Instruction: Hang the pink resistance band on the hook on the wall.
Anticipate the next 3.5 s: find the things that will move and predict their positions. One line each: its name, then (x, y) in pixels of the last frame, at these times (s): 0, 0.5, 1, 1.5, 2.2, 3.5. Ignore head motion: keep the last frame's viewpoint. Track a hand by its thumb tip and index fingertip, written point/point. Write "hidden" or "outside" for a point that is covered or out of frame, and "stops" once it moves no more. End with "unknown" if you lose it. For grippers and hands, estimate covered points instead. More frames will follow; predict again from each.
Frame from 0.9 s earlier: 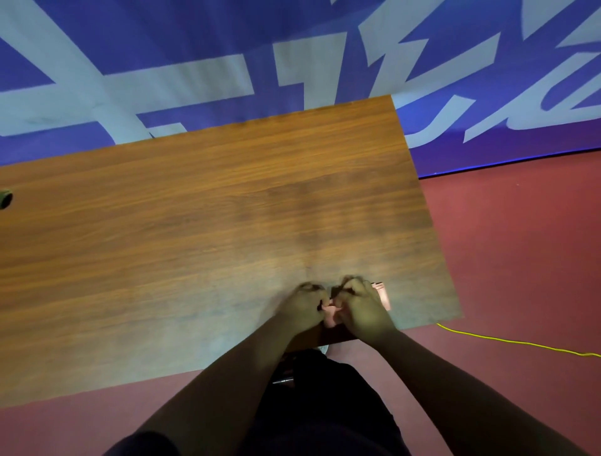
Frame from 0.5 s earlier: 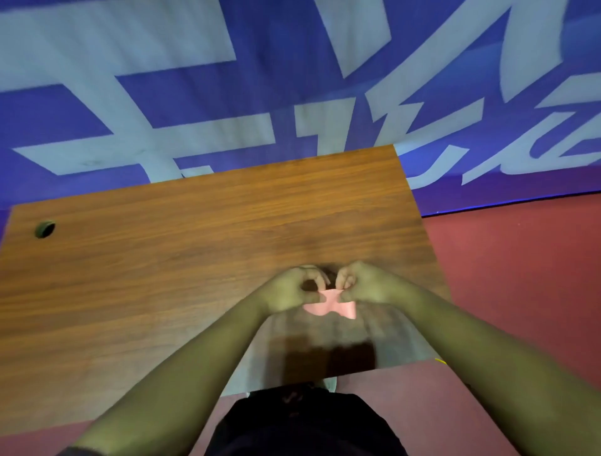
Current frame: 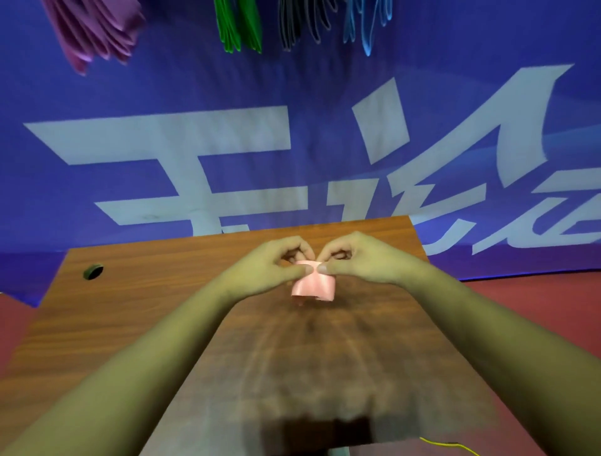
pink resistance band: (314, 281) (261, 206) (185, 119) outside outside outside
right hand: (323, 267)/(320, 269) (268, 173)/(255, 181) (192, 144)/(190, 103) outside outside outside

